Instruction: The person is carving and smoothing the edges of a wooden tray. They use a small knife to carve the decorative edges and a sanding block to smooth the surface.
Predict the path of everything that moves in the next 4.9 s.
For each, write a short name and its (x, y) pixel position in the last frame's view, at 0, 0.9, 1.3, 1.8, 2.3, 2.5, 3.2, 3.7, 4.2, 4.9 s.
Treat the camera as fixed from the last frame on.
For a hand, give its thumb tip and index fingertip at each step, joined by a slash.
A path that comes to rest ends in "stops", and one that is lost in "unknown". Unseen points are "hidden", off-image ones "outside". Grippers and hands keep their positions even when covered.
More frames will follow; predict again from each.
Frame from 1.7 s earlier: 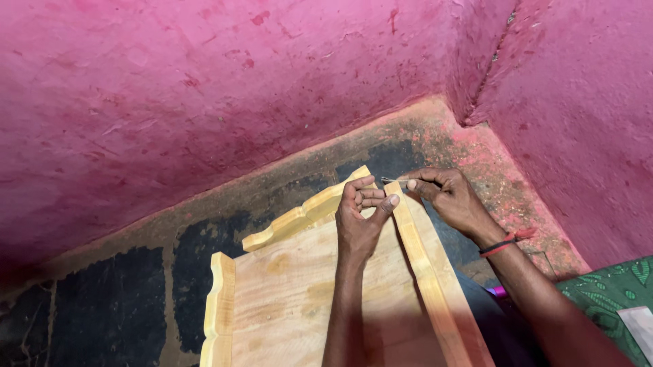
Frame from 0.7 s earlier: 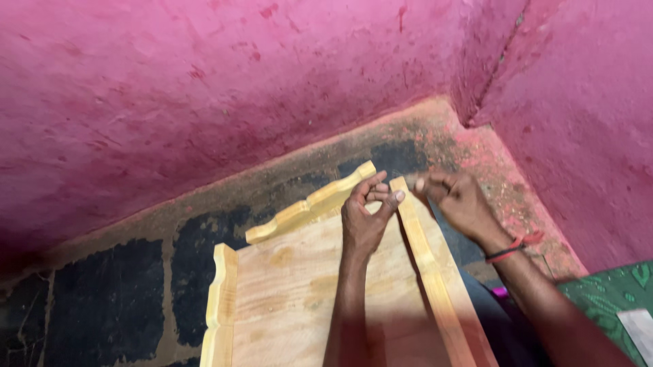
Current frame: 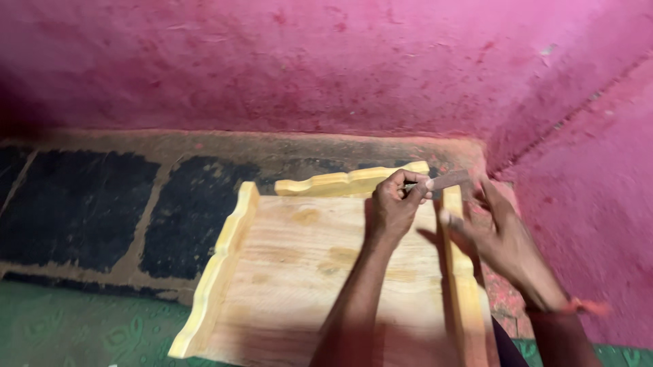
wooden tray with scalloped edges: (342, 277) (376, 285) (371, 285) (363, 289) (364, 277) (360, 275) (358, 279) (359, 279) (352, 268) (351, 273)
small brown sanding strip: (439, 182) (349, 188) (329, 180) (372, 167) (412, 173) (419, 170) (436, 178) (437, 170) stops
left hand: (430, 183)/(428, 183) (340, 183)/(333, 173) (317, 175)/(313, 176) (375, 164)/(365, 165) (414, 179)/(413, 170) (418, 172)/(418, 170) (438, 185)/(440, 157) (437, 199)/(440, 158) (439, 177)/(441, 163) (438, 178)/(444, 159)
right hand: (451, 215)/(482, 172) (469, 225)/(459, 200) (492, 250)/(482, 227) (468, 230)/(462, 206) (451, 206)/(449, 178) (461, 216)/(452, 190) (478, 227)/(465, 195) (478, 204)/(470, 191) (456, 166)/(448, 171) (457, 164)/(454, 175)

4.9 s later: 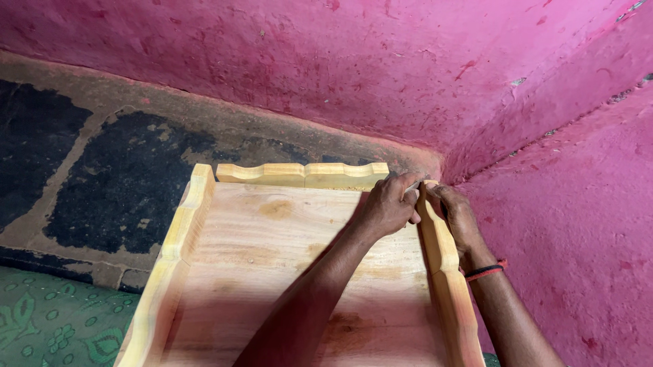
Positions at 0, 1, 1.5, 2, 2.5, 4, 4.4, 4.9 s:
wooden tray with scalloped edges: (305, 274) (301, 273) (306, 268) (305, 271) (307, 266) (297, 263) stops
left hand: (414, 192)/(421, 175) (417, 194)/(419, 161) (410, 196)/(417, 167) (416, 199)/(422, 166) (412, 205)/(424, 166) (416, 201)/(424, 166) stops
right hand: (432, 183)/(425, 192) (441, 182)/(420, 193) (449, 184)/(425, 192) (443, 180)/(419, 190) (449, 182)/(427, 190) (444, 181)/(422, 189) stops

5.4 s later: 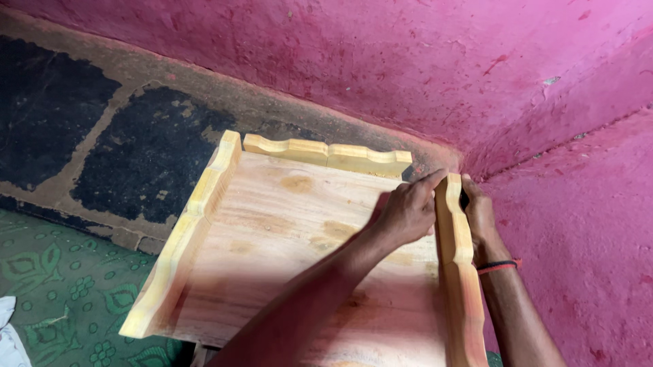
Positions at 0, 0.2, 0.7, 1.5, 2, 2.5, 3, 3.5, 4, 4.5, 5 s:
small brown sanding strip: (437, 185) (445, 177) (443, 179) (444, 179) (448, 173) (442, 180) (442, 180) (440, 183) (439, 190) (405, 170) (455, 207)
left hand: (441, 187)/(446, 154) (441, 196)/(449, 164) (435, 197)/(448, 160) (434, 194)/(447, 154) (438, 196)/(443, 157) (433, 199)/(444, 159) (433, 203)/(437, 167) (431, 200)/(437, 166) (426, 203)/(441, 167) (409, 177)/(411, 173) (457, 218)/(442, 217)
right hand: (466, 175)/(444, 179) (465, 174)/(442, 180) (473, 174)/(450, 178) (467, 180)/(444, 184) (463, 177)/(440, 186) (472, 177)/(449, 184) (470, 177)/(447, 186) (469, 181)/(446, 190) (470, 182)/(448, 185) (460, 183)/(440, 187) (475, 204)/(478, 199)

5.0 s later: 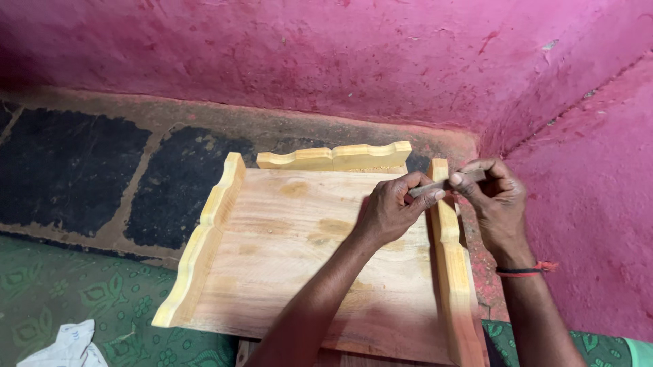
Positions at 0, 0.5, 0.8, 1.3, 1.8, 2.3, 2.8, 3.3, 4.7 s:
wooden tray with scalloped edges: (321, 248) (318, 246) (325, 245) (321, 229) (330, 248) (330, 248) (330, 248) (334, 240) (342, 253)
small brown sanding strip: (447, 183) (507, 202) (478, 222) (547, 334) (543, 287) (420, 251) stops
wide chisel with wooden handle: hidden hidden hidden outside outside outside outside (564, 303) (549, 307)
left hand: (441, 194)/(431, 196) (456, 208)/(416, 155) (451, 191)/(426, 155) (449, 184)/(436, 157) (471, 207)/(474, 197) (419, 187)/(410, 175) (416, 173)/(414, 171) (442, 206)/(410, 160) (439, 190)/(408, 154)
right hand: (457, 177)/(461, 171) (522, 202)/(520, 195) (496, 221)/(493, 216) (572, 338)/(565, 333) (565, 287)/(562, 283) (523, 307)/(537, 319) (531, 351)/(531, 352) (539, 283)/(525, 252) (488, 295)/(484, 262)

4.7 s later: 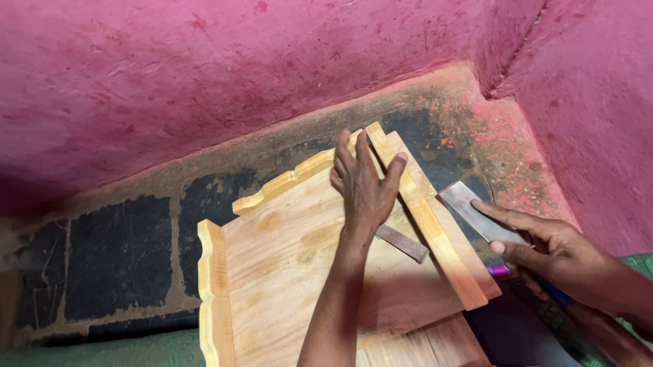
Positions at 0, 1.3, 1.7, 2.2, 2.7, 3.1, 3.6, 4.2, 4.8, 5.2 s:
wide chisel with wooden handle: (531, 267) (482, 253) (521, 244) (534, 244) (481, 247) (478, 253) (482, 258) (515, 201) (502, 243) (493, 239)
left hand: (402, 160)/(360, 135) (401, 157)/(363, 136) (396, 151)/(364, 133) (389, 149)/(364, 132) (402, 151)/(364, 126) (402, 151)/(364, 129) (396, 152)/(361, 132) stops
right hand: (492, 249)/(482, 212) (456, 231)/(451, 205) (499, 229)/(485, 197) (522, 240)/(518, 215) (476, 240)/(460, 206) (464, 227)/(454, 199) (450, 219)/(442, 191) (468, 158)/(464, 135) (473, 222)/(463, 197) (466, 218)/(457, 194)

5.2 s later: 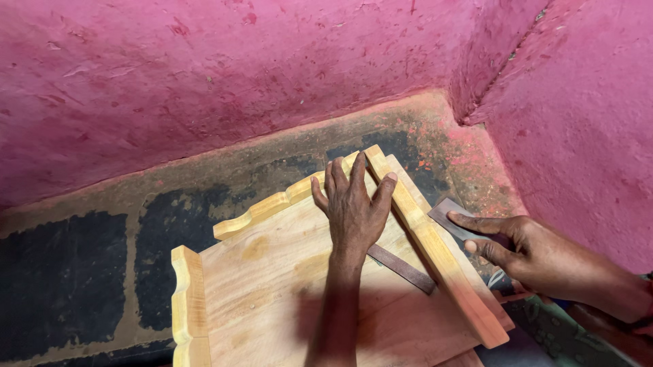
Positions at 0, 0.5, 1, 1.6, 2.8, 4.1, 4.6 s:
wide chisel with wooden handle: (515, 277) (519, 276) (519, 277) (535, 227) (464, 217) (466, 231) (476, 224)
left hand: (394, 178)/(357, 155) (393, 178)/(357, 155) (392, 179)/(357, 157) (409, 190)/(375, 149) (440, 188)/(438, 186) (440, 187)/(439, 186) (449, 204)/(439, 184)
right hand: (465, 247)/(453, 222) (463, 243)/(447, 215) (459, 244)/(446, 219) (490, 208)/(495, 147) (462, 229)/(465, 179) (467, 236)/(460, 182) (477, 228)/(455, 179)

